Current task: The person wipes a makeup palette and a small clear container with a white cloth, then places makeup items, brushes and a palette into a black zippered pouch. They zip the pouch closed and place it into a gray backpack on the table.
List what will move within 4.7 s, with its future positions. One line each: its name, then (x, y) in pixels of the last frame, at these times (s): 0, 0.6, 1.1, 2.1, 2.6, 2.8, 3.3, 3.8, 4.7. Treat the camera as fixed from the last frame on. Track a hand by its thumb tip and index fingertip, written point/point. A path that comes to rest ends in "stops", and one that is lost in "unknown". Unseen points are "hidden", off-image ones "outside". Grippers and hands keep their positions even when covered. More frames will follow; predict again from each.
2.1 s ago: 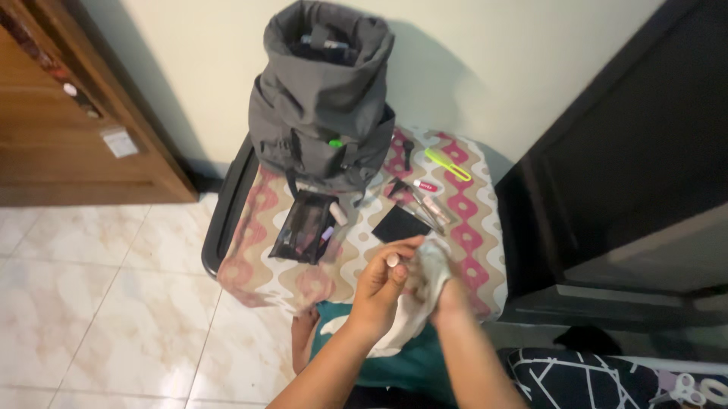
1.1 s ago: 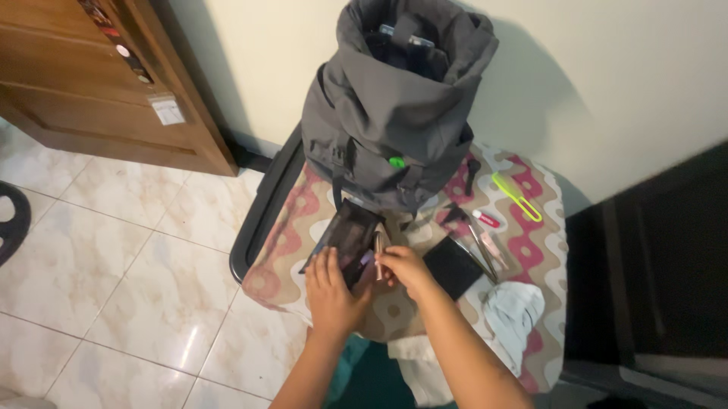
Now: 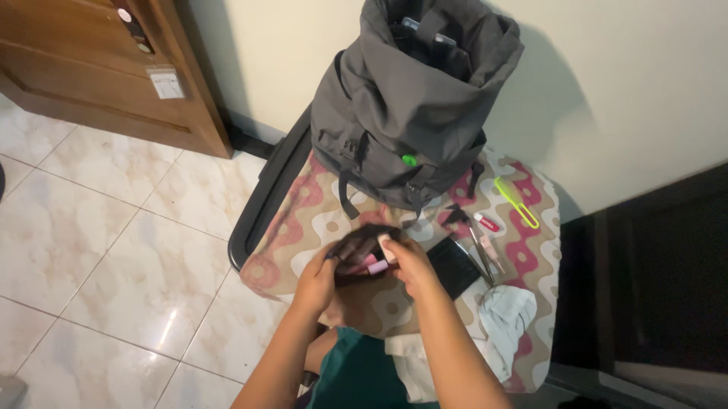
black mesh zippered pouch: (362, 257) (380, 297) (383, 303) (393, 242) (398, 220) stops
short beige concealer tube: (387, 248) (415, 280) (414, 263) (413, 235) (420, 216) (417, 219) stops
pale pink cream tube: (490, 251) (490, 251) (490, 251) (490, 251) (490, 251) (490, 251) (488, 250) (460, 268) (506, 319)
left hand: (331, 262)/(336, 245) (360, 336)/(358, 319) (380, 346)/(378, 332) (361, 238)/(364, 229) (369, 203)/(372, 196) (372, 212)/(375, 184) (376, 224)/(366, 189) (466, 283)/(476, 276) (474, 333)/(503, 333)
right hand: (390, 247)/(388, 244) (408, 282)/(426, 279) (390, 287)/(396, 289) (437, 237)/(437, 236) (440, 220)/(445, 219) (439, 218)/(447, 220) (490, 263)/(498, 255) (470, 306)/(475, 298) (502, 353)/(537, 319)

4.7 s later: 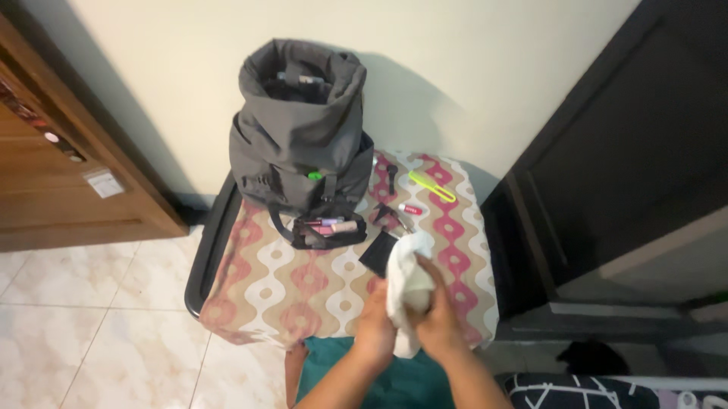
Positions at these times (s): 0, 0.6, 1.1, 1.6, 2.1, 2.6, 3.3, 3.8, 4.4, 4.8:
black mesh zippered pouch: (329, 231) (329, 231) (329, 231) (329, 231) (329, 231) (329, 231) (330, 210) (326, 216) stops
white cloth: (406, 284) (440, 306) (433, 297) (384, 317) (389, 340) (437, 305) (409, 282) (415, 283) (423, 285) (467, 284)
pale pink cream tube: (393, 266) (415, 288) (434, 310) (384, 276) (345, 251) (343, 232) (340, 210) (329, 223) stops
makeup brush: (395, 219) (395, 219) (395, 219) (395, 219) (395, 219) (395, 219) (381, 210) (404, 209) (397, 236) (412, 275)
left hand: (380, 289)/(408, 284) (350, 292)/(432, 295) (402, 316)/(421, 311) (357, 299)/(379, 290) (348, 266)/(341, 251) (317, 229)/(315, 223) (330, 227)/(333, 216) (376, 273)/(379, 260) (393, 260)/(398, 262) (403, 297)/(408, 285)
right hand: (404, 297)/(422, 261) (442, 293)/(416, 264) (433, 288)/(421, 274) (378, 332)/(374, 305) (397, 341)/(398, 323) (454, 285)/(461, 285) (406, 242)/(412, 232) (416, 249)/(424, 237) (430, 273)/(429, 263) (508, 247)/(504, 246)

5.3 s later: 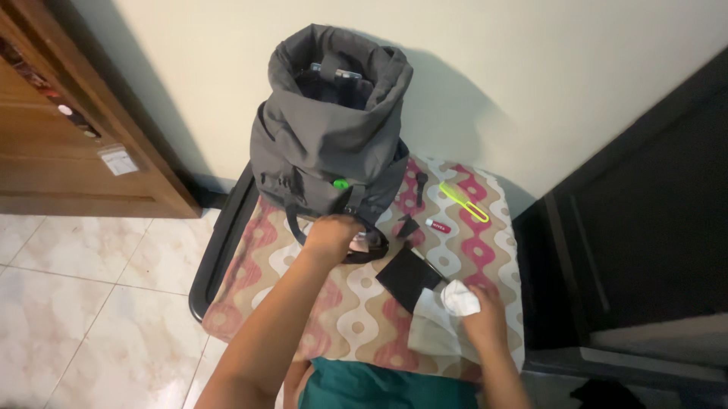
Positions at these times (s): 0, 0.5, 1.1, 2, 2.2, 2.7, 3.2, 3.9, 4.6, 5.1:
black mesh zippered pouch: (364, 242) (364, 242) (323, 234) (344, 236) stops
white cloth: (445, 317) (434, 313) (434, 313) (434, 313) (434, 313) (434, 313) (434, 313) (432, 297) (422, 344) (462, 347)
gold-handled makeup brush: (424, 260) (424, 260) (424, 260) (424, 260) (424, 260) (421, 256) (411, 317) (398, 312) (383, 307) (338, 319)
left hand: (351, 240)/(359, 232) (357, 238)/(364, 229) (312, 234)/(308, 223) (302, 237)/(283, 218) (313, 298)/(300, 256) (314, 365)/(322, 330) (388, 328)/(400, 307) (432, 349)/(426, 349) (393, 331)/(403, 311) (347, 328)/(356, 331)
right hand: (467, 304)/(470, 285) (441, 308)/(445, 262) (337, 230)/(339, 226) (411, 215)/(412, 208) (462, 232)/(468, 219) (430, 270)/(435, 265) (418, 322)/(417, 311) (455, 305)/(433, 303) (402, 348)/(396, 337) (466, 314)/(472, 325)

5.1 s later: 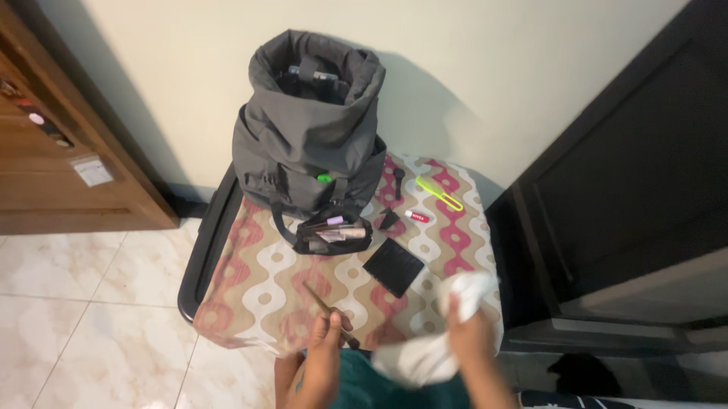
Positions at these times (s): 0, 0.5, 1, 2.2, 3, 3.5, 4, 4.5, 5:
white cloth: (447, 327) (421, 268) (421, 268) (421, 268) (386, 293) (381, 293) (423, 282) (417, 287) (417, 287)
gold-handled makeup brush: (329, 312) (382, 288) (323, 224) hidden hidden hidden hidden hidden hidden
red lip balm with white cap: (417, 216) (417, 216) (417, 216) (385, 237) hidden hidden (386, 310) (350, 284) (325, 231)
left hand: (338, 321)/(347, 324) (384, 307)/(376, 303) (339, 326)/(338, 305) (354, 302)/(351, 293) (391, 300)/(397, 289) (381, 302)/(377, 275) (398, 304)/(401, 290) (342, 273)/(349, 262) (302, 244)/(286, 225)
right hand: (449, 300)/(455, 310) (381, 287)/(382, 281) (333, 231)/(334, 229) (386, 246)/(392, 244) (399, 286)/(404, 272) (386, 288)/(387, 283) (461, 260)/(442, 257) (367, 289)/(368, 272) (327, 233)/(329, 224)

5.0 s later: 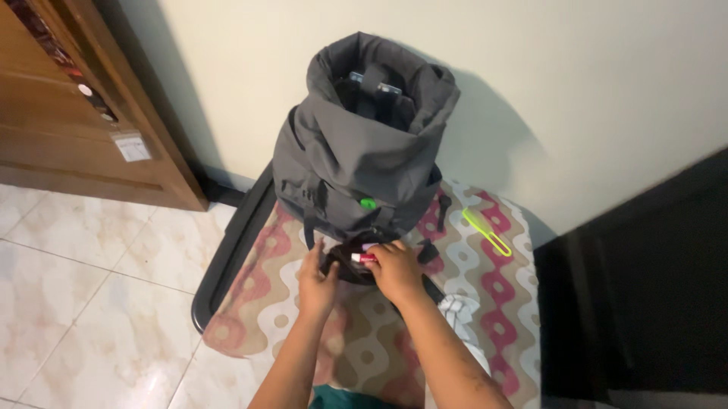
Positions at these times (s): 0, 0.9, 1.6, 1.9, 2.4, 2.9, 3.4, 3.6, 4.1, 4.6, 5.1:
black mesh zippered pouch: (355, 261) (355, 273) (366, 289) (365, 291) (363, 289) (358, 296) (356, 299) (360, 297) (361, 315) (375, 326) (377, 335)
red lip balm with white cap: (364, 258) hidden hidden (381, 296) (376, 294) (368, 300) hidden hidden hidden hidden hidden
left hand: (335, 263)/(321, 240) (338, 281)/(337, 273) (349, 318)/(353, 304) (357, 315)/(348, 296) (357, 308)/(350, 297) (349, 309)/(344, 303) (348, 311)/(343, 306) (353, 319)/(348, 310) (352, 345)/(354, 336) (376, 374)/(376, 346) (380, 377)/(382, 353)
right hand: (366, 260)/(369, 251) (359, 271)/(367, 272) (368, 304)/(372, 302) (377, 294)/(387, 277) (373, 291)/(381, 274) (362, 319)/(365, 287) (359, 314)/(363, 304) (363, 312)/(365, 307) (374, 323)/(376, 323) (387, 360)/(387, 359) (395, 347)/(397, 348)

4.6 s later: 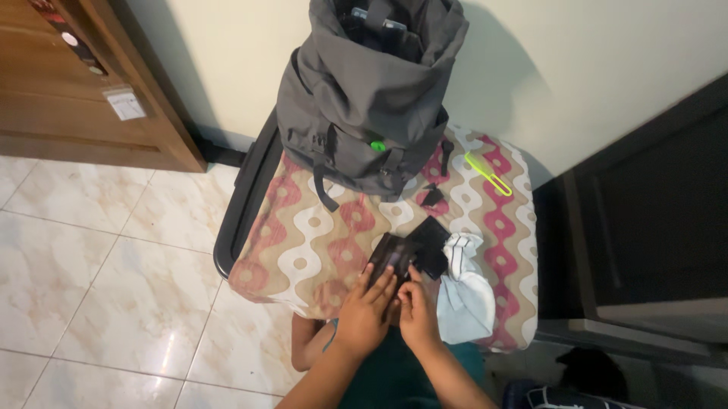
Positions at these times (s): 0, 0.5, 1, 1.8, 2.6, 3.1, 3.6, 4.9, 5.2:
black mesh zippered pouch: (390, 264) (393, 272) (390, 280) (393, 306) (413, 383) (433, 402) (405, 404) (422, 407) outside
left hand: (395, 303)/(394, 279) (399, 305)/(399, 285) (376, 268)/(366, 260) (387, 283)/(393, 271) (415, 335)/(418, 308) outside/(430, 392) outside outside outside
right hand: (402, 294)/(402, 292) (409, 282)/(411, 283) (406, 284)/(409, 282) (418, 322)/(420, 315) outside/(456, 407) (452, 405)/(453, 401) (416, 399)/(423, 400) outside outside

